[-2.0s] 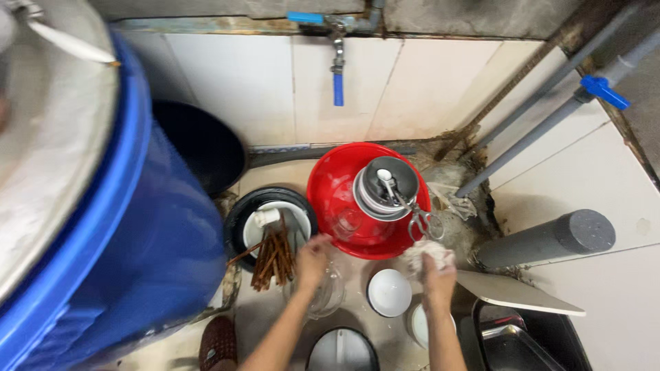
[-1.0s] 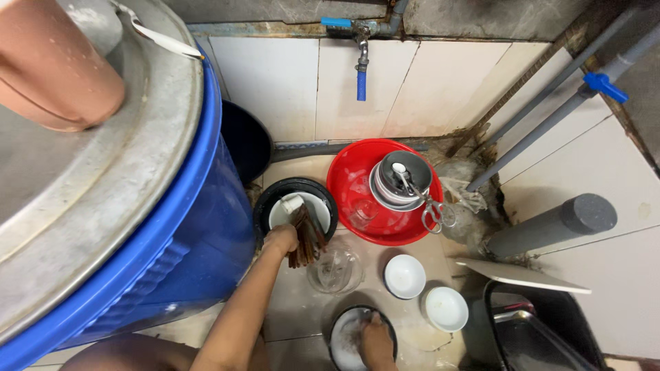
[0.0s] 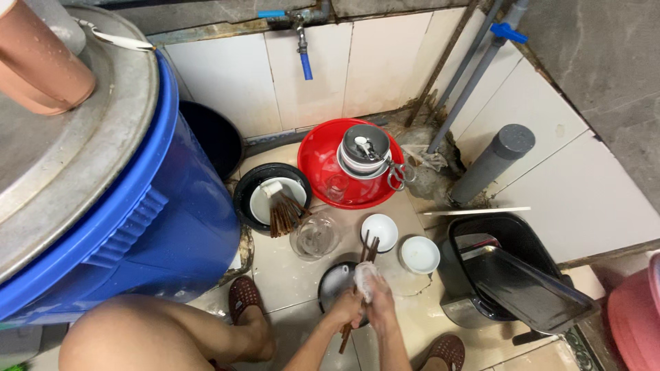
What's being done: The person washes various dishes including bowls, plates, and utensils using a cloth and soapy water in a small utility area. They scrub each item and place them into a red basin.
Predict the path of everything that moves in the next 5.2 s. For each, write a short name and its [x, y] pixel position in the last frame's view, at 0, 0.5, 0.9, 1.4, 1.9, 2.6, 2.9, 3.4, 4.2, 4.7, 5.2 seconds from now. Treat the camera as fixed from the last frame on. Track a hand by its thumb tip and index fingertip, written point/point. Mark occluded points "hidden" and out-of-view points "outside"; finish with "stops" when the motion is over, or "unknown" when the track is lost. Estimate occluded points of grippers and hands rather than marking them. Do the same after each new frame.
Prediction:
white soapy dishcloth: [365, 278] [380, 269] [369, 282] [368, 300] [360, 280] [371, 282] [377, 266] [368, 276] [367, 267] [371, 297] [378, 271]
bunch of brown wooden chopsticks: [358, 292] [354, 301] [345, 280] [351, 288] [354, 287] [357, 290] [352, 306] [360, 286] [356, 271] [326, 222] [350, 188]
left hand: [368, 287]/[368, 294] [340, 317]/[341, 329] [354, 270]/[357, 273] [360, 286]/[364, 285] [357, 296]/[352, 286] [370, 293]/[369, 304] [364, 308]/[356, 328] [383, 293]/[381, 308] [371, 220]/[382, 231] [313, 170]/[325, 187] [357, 202]/[352, 200]
right hand: [366, 271]/[363, 265] [375, 254]/[379, 255] [389, 261]/[375, 263] [366, 277]/[357, 279] [356, 264]/[357, 265] [360, 269]/[353, 271] [369, 254]/[369, 257] [359, 267]/[356, 270] [352, 273]/[355, 267] [369, 284]/[364, 283] [383, 256]/[375, 254]

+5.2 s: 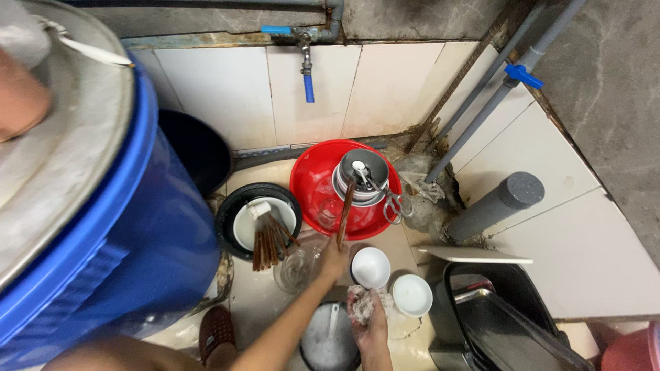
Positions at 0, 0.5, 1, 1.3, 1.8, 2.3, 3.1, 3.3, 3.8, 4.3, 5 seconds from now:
white soapy dishcloth: [366, 305] [364, 273] [365, 282] [349, 291] [339, 311] [353, 302] [368, 296] [372, 303] [373, 281] [365, 297] [371, 308]
bunch of brown wooden chopsticks: [343, 218] [364, 169] [359, 172] stops
bunch of brown wooden chopsticks: hidden hidden hidden hidden [274, 243] [341, 313] [347, 320] [351, 324] [347, 339] [350, 327] [350, 317]
left hand: [350, 233]/[345, 229] [355, 178]/[353, 163] [346, 180]/[329, 164] [292, 232]/[260, 226] [280, 242]/[273, 245] [350, 310]/[352, 312] [360, 309]/[363, 315] [370, 317]/[371, 326] [359, 336]/[362, 348] [364, 321]/[363, 333] [362, 311]/[363, 328]
right hand: [372, 289]/[363, 285] [373, 260]/[365, 261] [374, 271]/[368, 270] [360, 277]/[354, 277] [349, 290]/[340, 293] [361, 288]/[348, 289] [390, 294]/[379, 285] [378, 303]/[378, 294] [373, 273]/[373, 271] [357, 290]/[358, 286] [379, 296]/[370, 285]

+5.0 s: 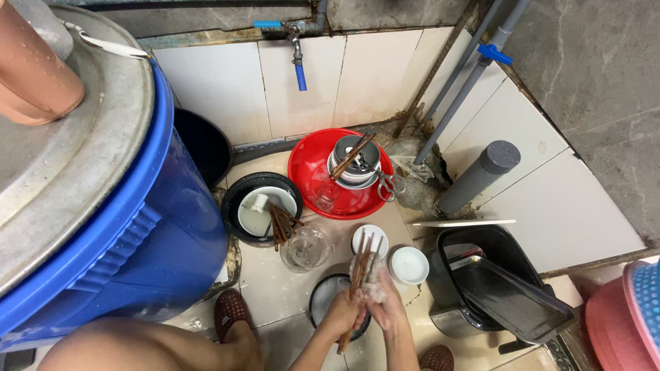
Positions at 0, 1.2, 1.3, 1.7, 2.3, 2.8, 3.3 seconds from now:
white soapy dishcloth: [373, 280] [352, 310] [354, 297] [351, 298] [356, 288] [352, 293] [353, 298]
bunch of brown wooden chopsticks: [355, 289] [326, 300] [338, 303] [344, 316] [350, 302] [350, 304] [339, 243]
left hand: [365, 282]/[367, 298] [339, 298]/[342, 304] [350, 300]/[353, 308] [353, 318]/[352, 336] [358, 301]/[364, 307] [361, 241]/[371, 263] [352, 235]/[358, 253]
right hand: [380, 268]/[370, 260] [356, 310]/[354, 296] [365, 298]/[362, 289] [345, 291]/[367, 283] [367, 279]/[356, 273] [347, 293]/[347, 279] [348, 301]/[350, 284]

